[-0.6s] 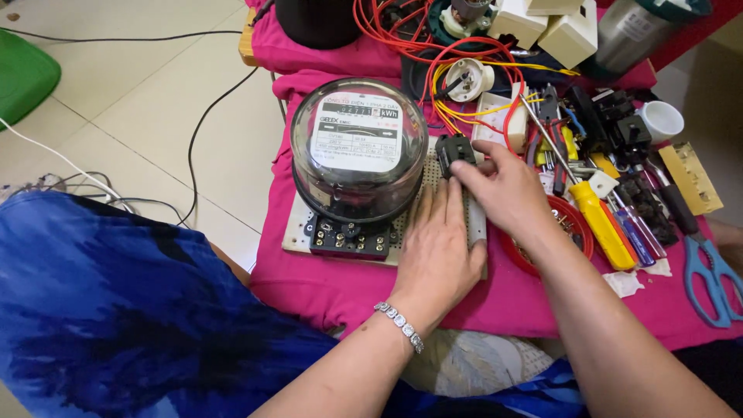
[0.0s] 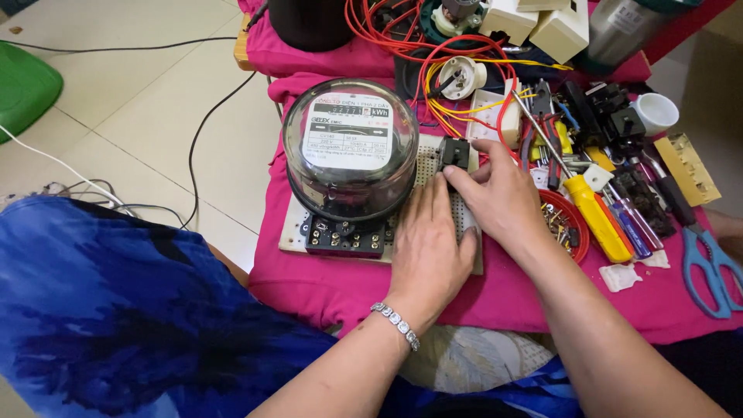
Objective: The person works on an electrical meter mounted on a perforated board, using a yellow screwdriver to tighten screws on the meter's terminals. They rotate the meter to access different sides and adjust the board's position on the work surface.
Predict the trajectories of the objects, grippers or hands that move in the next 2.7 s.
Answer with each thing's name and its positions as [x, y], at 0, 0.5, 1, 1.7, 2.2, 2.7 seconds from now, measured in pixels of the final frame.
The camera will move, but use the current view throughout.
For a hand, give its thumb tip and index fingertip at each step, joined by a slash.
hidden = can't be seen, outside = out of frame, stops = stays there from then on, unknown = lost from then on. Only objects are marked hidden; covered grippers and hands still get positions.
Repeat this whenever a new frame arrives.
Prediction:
left hand: [473, 235]/[439, 176] [473, 237]/[440, 180] [468, 237]/[438, 178] [466, 239]/[438, 178] [455, 250]/[435, 190] [460, 243]/[442, 175]
right hand: [449, 175]/[473, 149] [455, 185]/[469, 147] [451, 184]/[467, 146] [449, 182]/[466, 146] [454, 203]/[482, 141] [457, 211]/[477, 144]

